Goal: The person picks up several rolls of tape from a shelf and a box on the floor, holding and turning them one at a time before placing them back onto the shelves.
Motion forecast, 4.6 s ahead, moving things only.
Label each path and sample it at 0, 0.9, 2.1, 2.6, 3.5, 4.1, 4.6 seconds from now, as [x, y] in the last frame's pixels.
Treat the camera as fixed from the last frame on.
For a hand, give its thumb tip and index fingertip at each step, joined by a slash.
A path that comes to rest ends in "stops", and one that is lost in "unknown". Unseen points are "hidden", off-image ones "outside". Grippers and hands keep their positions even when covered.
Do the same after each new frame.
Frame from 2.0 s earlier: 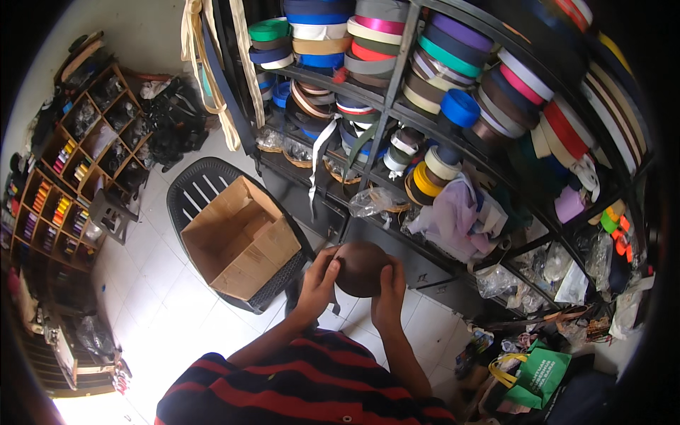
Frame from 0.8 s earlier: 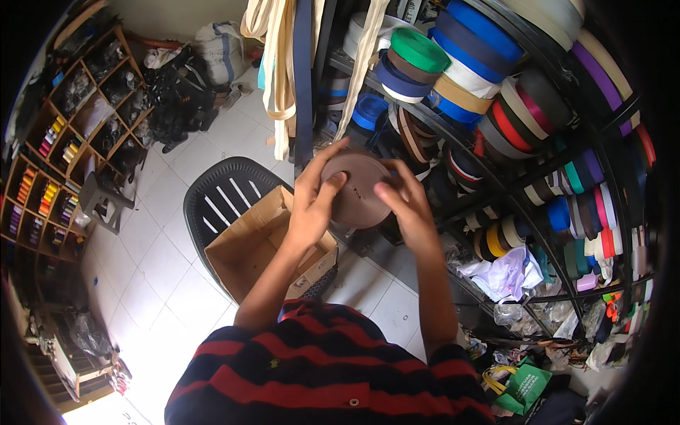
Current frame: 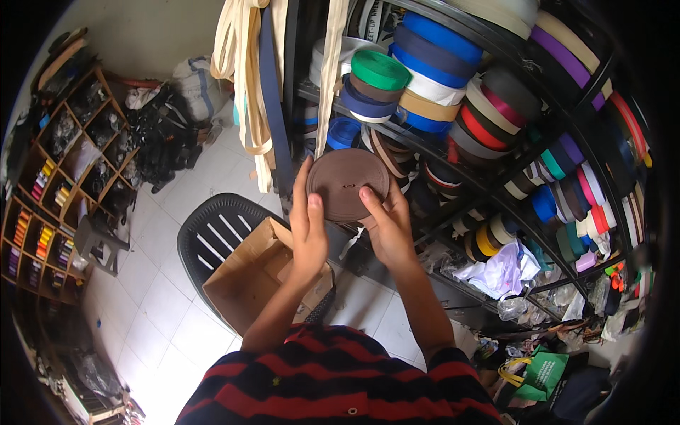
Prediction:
brown webbing roll: [347, 185] [373, 172] [362, 26] [359, 45] hidden hidden hidden
left hand: [316, 191]/[308, 159] [338, 203]/[327, 166] [373, 32]/[333, 7] [370, 56]/[334, 23] [455, 266]/[455, 256] outside outside
right hand: [362, 190]/[364, 172] [377, 185]/[381, 170] [416, 179]/[395, 170] [397, 207]/[383, 202] [442, 328]/[431, 322] outside outside

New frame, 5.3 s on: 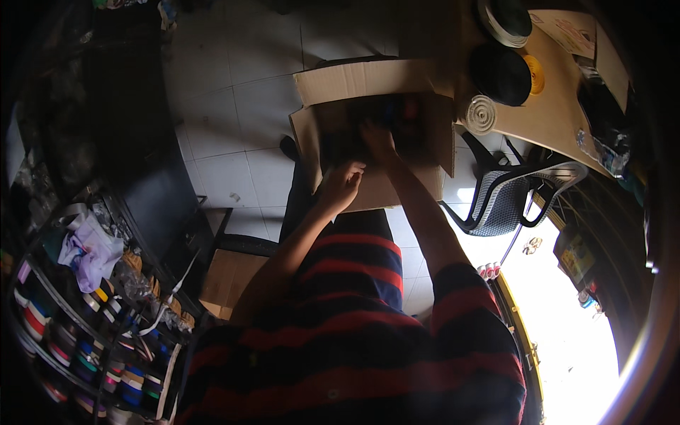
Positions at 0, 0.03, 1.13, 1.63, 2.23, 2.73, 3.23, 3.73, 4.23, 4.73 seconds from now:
olive green webbing roll: hidden hidden hidden [352, 150] [340, 147] [345, 157] [376, 150] [303, 193] [200, 262] [179, 275]
left hand: [357, 172]/[361, 166] [358, 171]/[362, 165] [350, 148]/[343, 135] [350, 161]/[338, 140] [315, 259]/[312, 246] [228, 326]/[232, 326] [239, 295]/[226, 280] [244, 255]/[238, 228] [195, 279]/[190, 257] [186, 280]/[176, 262]
right hand: [368, 135]/[364, 127] [368, 135]/[365, 127] [372, 147]/[371, 131] [363, 160]/[359, 134] [352, 145]/[346, 137] [352, 154]/[348, 138] [361, 150]/[371, 127] [301, 206]/[304, 180] [224, 269]/[232, 266] [188, 289]/[169, 270]

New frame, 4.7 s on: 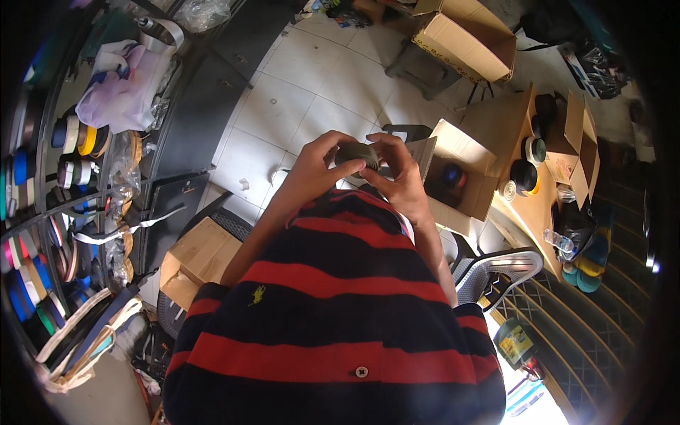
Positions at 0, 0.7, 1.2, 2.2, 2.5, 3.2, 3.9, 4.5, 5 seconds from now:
olive green webbing roll: [357, 156] [380, 186] [374, 215] [395, 238] [352, 260] [216, 291] [173, 235] [182, 108] [190, 64]
left hand: [357, 166]/[355, 147] [229, 165]/[227, 156] [372, 231]/[369, 199] [343, 296]/[348, 280] [332, 289]/[340, 270] [215, 300]/[215, 287] [179, 239]/[153, 235] [169, 128]/[163, 105] [181, 76]/[173, 70]
right hand: [361, 172]/[370, 142] [379, 195]/[377, 167] [379, 223]/[366, 187] [396, 250]/[393, 214] [363, 271]/[342, 227] [235, 301]/[149, 234] [176, 264]/[168, 222] [188, 116]/[174, 93] [197, 75]/[189, 57]

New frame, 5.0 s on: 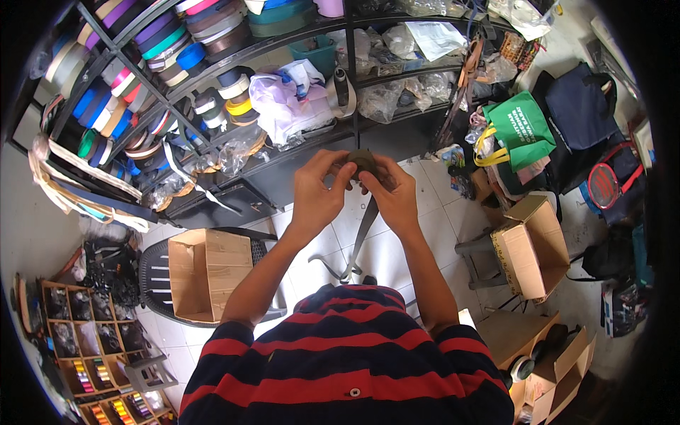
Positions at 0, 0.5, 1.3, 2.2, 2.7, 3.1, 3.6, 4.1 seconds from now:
olive green webbing roll: [361, 165] [374, 155] [397, 158] [414, 161] [404, 151] [401, 172] [421, 168] [416, 160]
left hand: [353, 168]/[350, 158] [373, 165]/[368, 146] [385, 152]/[388, 148] [397, 157]/[401, 150] [391, 147]/[392, 137] [394, 174]/[394, 152] [410, 166]/[409, 149] [399, 154]/[404, 142]
right hand: [359, 176]/[362, 158] [371, 169]/[371, 152] [389, 161]/[392, 151] [405, 167]/[408, 157] [394, 166]/[399, 151] [397, 187]/[402, 174] [408, 177]/[417, 165] [403, 169]/[411, 159]

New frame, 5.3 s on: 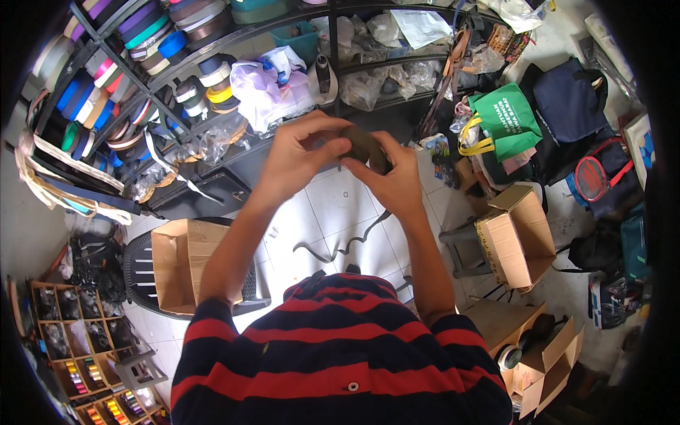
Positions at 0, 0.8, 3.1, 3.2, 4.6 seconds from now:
olive green webbing roll: [363, 148] [265, 201] [241, 243] stops
left hand: [349, 144]/[352, 125] [244, 199]/[254, 178] [237, 256]/[244, 232] [236, 258]/[242, 234] [231, 247]/[239, 224]
right hand: [346, 162]/[359, 144] [246, 209]/[260, 190] [243, 238]/[249, 233] [241, 241]/[246, 234] [257, 247]/[250, 241]

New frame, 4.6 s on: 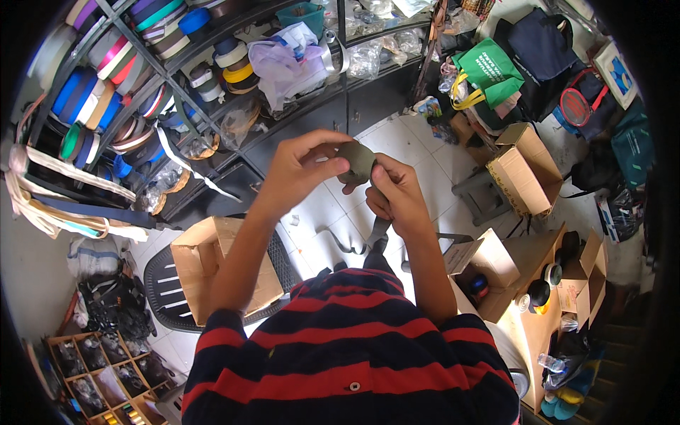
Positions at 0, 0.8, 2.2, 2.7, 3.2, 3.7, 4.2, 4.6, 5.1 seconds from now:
olive green webbing roll: [356, 161] [403, 106] [449, 69] [444, 72] [442, 81] [436, 86] [413, 102] [388, 122] [330, 168]
left hand: [350, 167]/[353, 143] [405, 108]/[410, 86] [454, 90]/[463, 54] [452, 85]/[439, 58] [442, 79]/[440, 71] [432, 85]/[424, 74] [411, 95]/[410, 94] [394, 138]/[399, 104] [337, 182]/[341, 155]
right hand: [378, 161]/[355, 168] [411, 98]/[396, 103] [444, 89]/[446, 66] [437, 86]/[453, 78] [441, 98]/[453, 84] [428, 100]/[435, 78] [417, 117]/[421, 96] [390, 129]/[390, 122] [342, 170]/[337, 164]

